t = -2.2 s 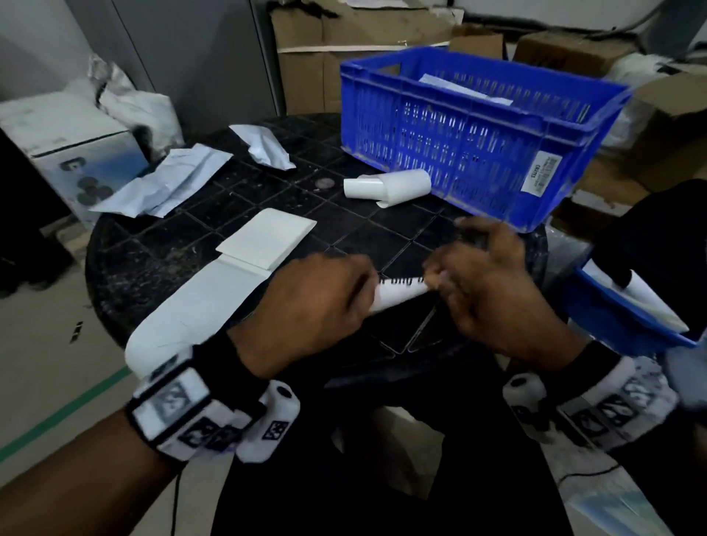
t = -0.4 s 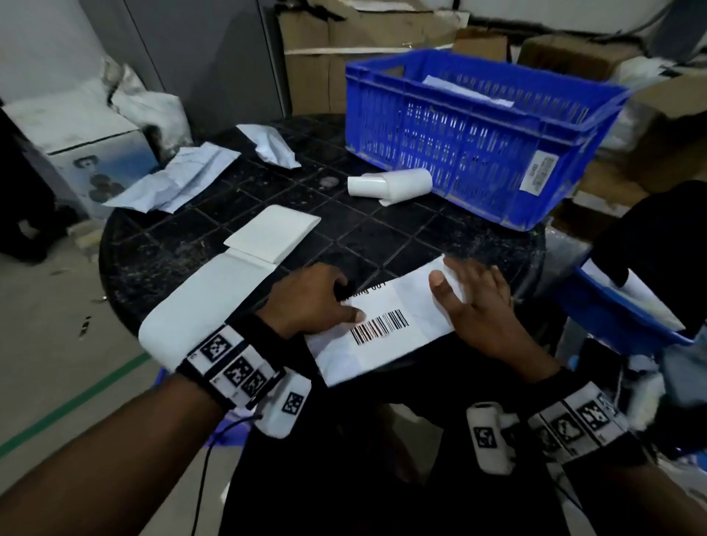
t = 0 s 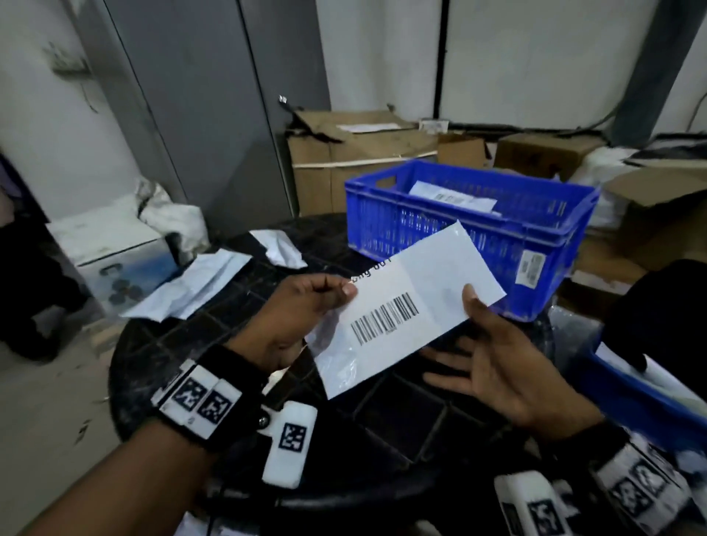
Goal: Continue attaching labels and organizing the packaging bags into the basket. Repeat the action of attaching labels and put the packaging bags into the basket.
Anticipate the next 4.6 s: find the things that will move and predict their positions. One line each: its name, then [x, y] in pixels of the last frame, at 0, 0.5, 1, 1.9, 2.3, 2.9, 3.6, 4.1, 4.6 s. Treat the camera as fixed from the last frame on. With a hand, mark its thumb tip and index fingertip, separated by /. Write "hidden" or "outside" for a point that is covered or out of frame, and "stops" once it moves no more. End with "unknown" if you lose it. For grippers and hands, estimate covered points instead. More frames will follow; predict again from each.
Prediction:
white packaging bag with barcode: [400, 308] [412, 197] [468, 142] [434, 195] [425, 193] [435, 195] [448, 197] stops
white plastic packaging bag: [177, 290] [177, 290] [177, 290] [177, 290] [177, 290] [177, 290] [194, 272] [304, 233] [398, 360]
left hand: [351, 293]/[355, 293] [369, 182]/[365, 172] [409, 164]/[405, 164] [372, 179]/[380, 204] [376, 210]/[370, 225] [273, 247]/[271, 256] [183, 294]/[176, 294] [265, 296]/[268, 282] [382, 411]/[385, 358]
right hand: [460, 296]/[438, 300] [438, 190]/[438, 184] [482, 142]/[478, 141] [429, 234]/[430, 236] [426, 219]/[429, 221] [354, 197]/[357, 193] [286, 258]/[290, 256] [341, 193]/[353, 193] [422, 337]/[432, 326]

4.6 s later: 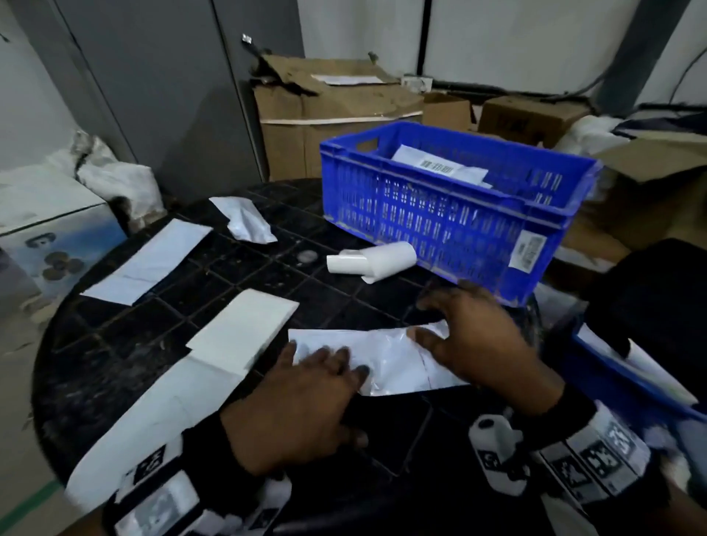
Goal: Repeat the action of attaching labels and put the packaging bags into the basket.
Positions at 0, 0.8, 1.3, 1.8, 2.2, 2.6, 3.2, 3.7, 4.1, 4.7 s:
white plastic packaging bag: [381, 359] [370, 381] [371, 382] [344, 386] stops
folded strip of label paper: [215, 367] [215, 367] [215, 367] [211, 369] [219, 362] [233, 340] [238, 350] [237, 361] [233, 390] [221, 403]
white barcode label: hidden hidden hidden hidden hidden [235, 340] [227, 355] [228, 364] [230, 376] [197, 357]
left hand: [362, 420]/[366, 356] [368, 485]/[342, 375] [371, 494]/[343, 376] [220, 366]/[235, 305] [213, 355]/[242, 318] [207, 303]/[217, 296] [223, 335]/[215, 309] [186, 416]/[184, 398] [197, 412]/[189, 401] [196, 372]/[196, 359]
right hand: [409, 333]/[419, 317] [367, 440]/[369, 355] [365, 453]/[365, 357] [345, 364]/[342, 326] [286, 328]/[288, 302] [264, 318]/[267, 297] [277, 276]/[290, 283] [233, 298]/[254, 288] [197, 355]/[214, 338] [184, 371]/[194, 349]

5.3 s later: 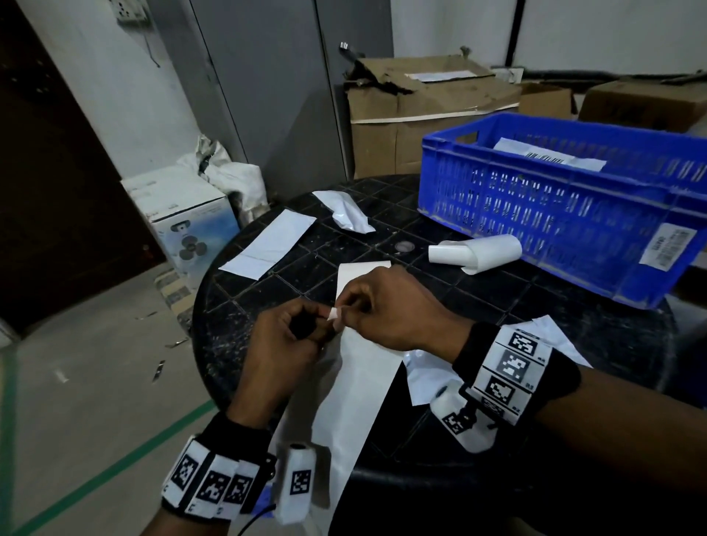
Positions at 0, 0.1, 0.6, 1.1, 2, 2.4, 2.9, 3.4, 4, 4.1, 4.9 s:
folded strip of label paper: [356, 359] [356, 360] [338, 369] [340, 377] [340, 368] [321, 374] [315, 351] [338, 347] [419, 312] stops
white barcode label: [337, 317] [337, 318] [363, 336] [361, 350] [356, 339] [353, 305] [364, 273] [373, 278] [390, 260] [396, 263] [479, 296]
left hand: [338, 321]/[336, 319] [338, 324]/[332, 320] [330, 335]/[324, 329] [329, 346]/[323, 341] [329, 342]/[319, 321] [304, 366]/[293, 349] [275, 373]/[261, 343] [394, 400]/[350, 334] [415, 314]/[387, 254] [422, 309]/[401, 264] [446, 291]/[444, 288]
right hand: [339, 312]/[336, 316] [341, 310]/[338, 317] [324, 314]/[336, 326] [336, 334]/[332, 337] [330, 330]/[327, 313] [355, 281]/[357, 270] [375, 233]/[375, 224] [377, 242]/[377, 234] [408, 217]/[404, 210] [425, 217]/[420, 211] [530, 289]/[509, 296]

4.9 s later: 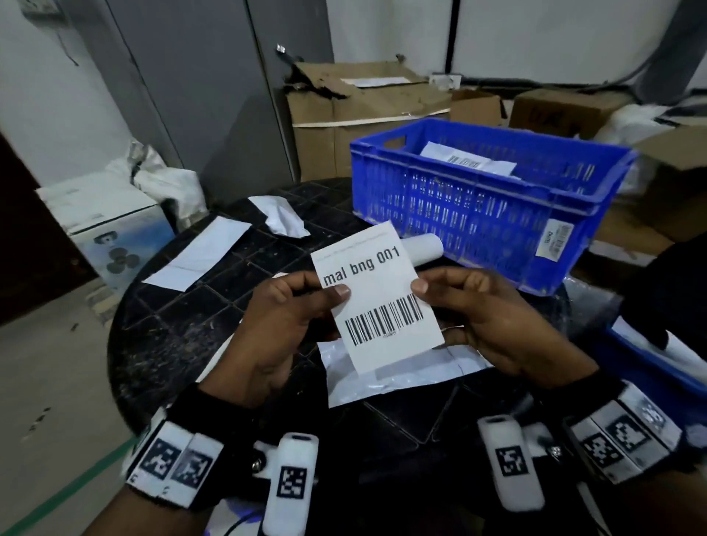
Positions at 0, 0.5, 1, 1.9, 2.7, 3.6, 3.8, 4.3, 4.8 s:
white plastic packaging bag: [403, 369] [403, 369] [403, 369] [403, 369] [403, 369] [403, 369] [403, 369] [383, 359] [391, 357]
white barcode label: [377, 296] [407, 339] [435, 345] [419, 355] [405, 364] [402, 374] [401, 362] [388, 350] [381, 338]
left hand: [345, 294]/[345, 290] [373, 302]/[377, 311] [394, 301]/[391, 323] [360, 317]/[364, 308] [364, 323]/[360, 330] [371, 327]/[360, 338] [376, 329]/[358, 317] [380, 395]/[334, 310] [371, 410]/[335, 306]
right hand: [418, 287]/[405, 294] [433, 339]/[433, 337] [460, 353]/[460, 347] [444, 362]/[443, 354] [429, 359]/[429, 356] [426, 364]/[427, 357] [424, 354]/[423, 348] [419, 348]/[415, 340] [405, 314]/[400, 313]

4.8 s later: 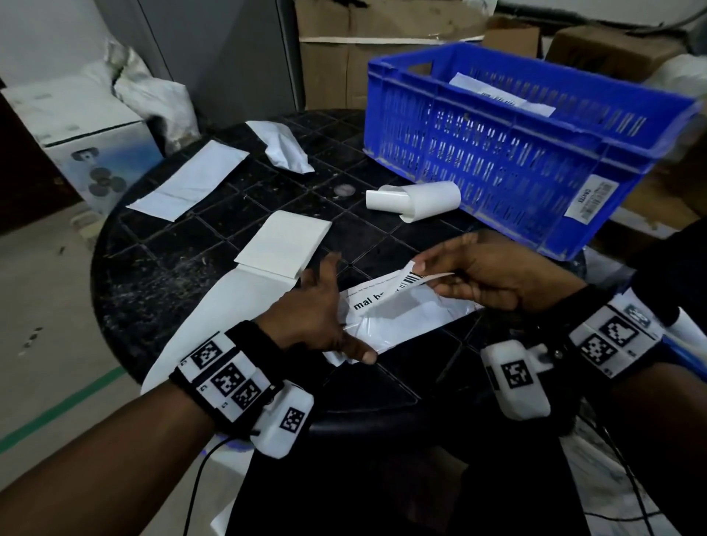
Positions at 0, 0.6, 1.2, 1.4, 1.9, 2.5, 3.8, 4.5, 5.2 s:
white plastic packaging bag: [403, 313] [405, 298] [405, 302] [413, 306] [406, 348] [406, 348] [406, 348] [406, 348] [471, 311]
white barcode label: [389, 290] [378, 253] [390, 197] [400, 157] [372, 259] [406, 277] [394, 296] [396, 293] [398, 306]
left hand: [371, 362]/[340, 252] [370, 364]/[330, 242] [367, 367]/[326, 245] [368, 373]/[327, 238] [362, 241]/[363, 251] [400, 261]/[395, 247] [391, 292]/[386, 267] [389, 298]/[388, 266] [401, 343]/[361, 229]
right hand: [418, 267]/[412, 265] [410, 212]/[403, 213] [434, 175]/[422, 177] [445, 147]/[440, 143] [409, 260]/[412, 218] [444, 313]/[456, 260] [439, 338]/[449, 310] [433, 333]/[452, 323] [441, 319]/[455, 327]

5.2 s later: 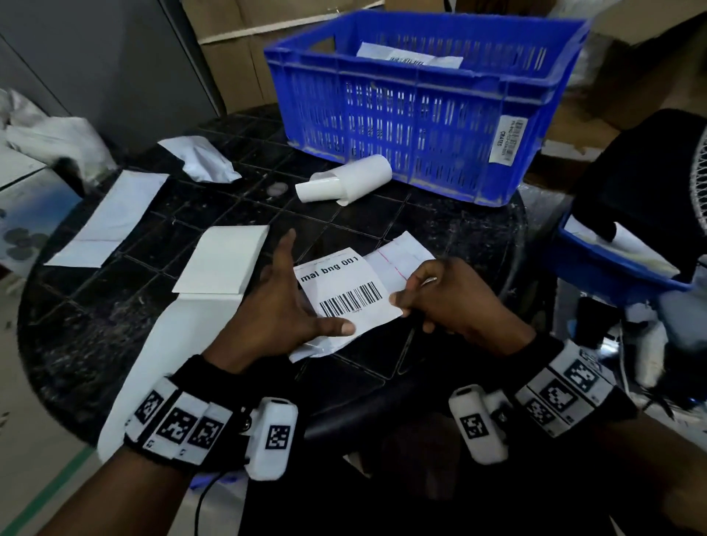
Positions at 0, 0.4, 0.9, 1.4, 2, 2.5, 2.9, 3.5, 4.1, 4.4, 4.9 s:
white plastic packaging bag: [370, 290] [373, 280] [367, 283] [343, 307] [371, 336] [390, 324] [369, 272] [369, 341] [390, 347] stops
white barcode label: [346, 294] [333, 288] [336, 290] [340, 288] [368, 314] [367, 282] [361, 238] [391, 369] [384, 382] [380, 384] [381, 356]
left hand: [354, 331]/[290, 226] [348, 324]/[286, 228] [350, 331]/[284, 225] [346, 300]/[275, 231] [363, 315]/[314, 309] [322, 290]/[308, 286] [346, 266]/[332, 236] [340, 381]/[369, 325] [361, 429]/[377, 335] [362, 427]/[377, 341] [353, 357]/[367, 343]
right hand: [391, 296]/[407, 300] [339, 366]/[340, 289] [358, 414]/[351, 305] [359, 309]/[364, 288] [387, 340]/[396, 259] [400, 270]/[402, 201] [385, 270]/[386, 220] [433, 340]/[392, 320] [431, 411]/[404, 334] [422, 401]/[397, 355] [410, 365]/[421, 362]

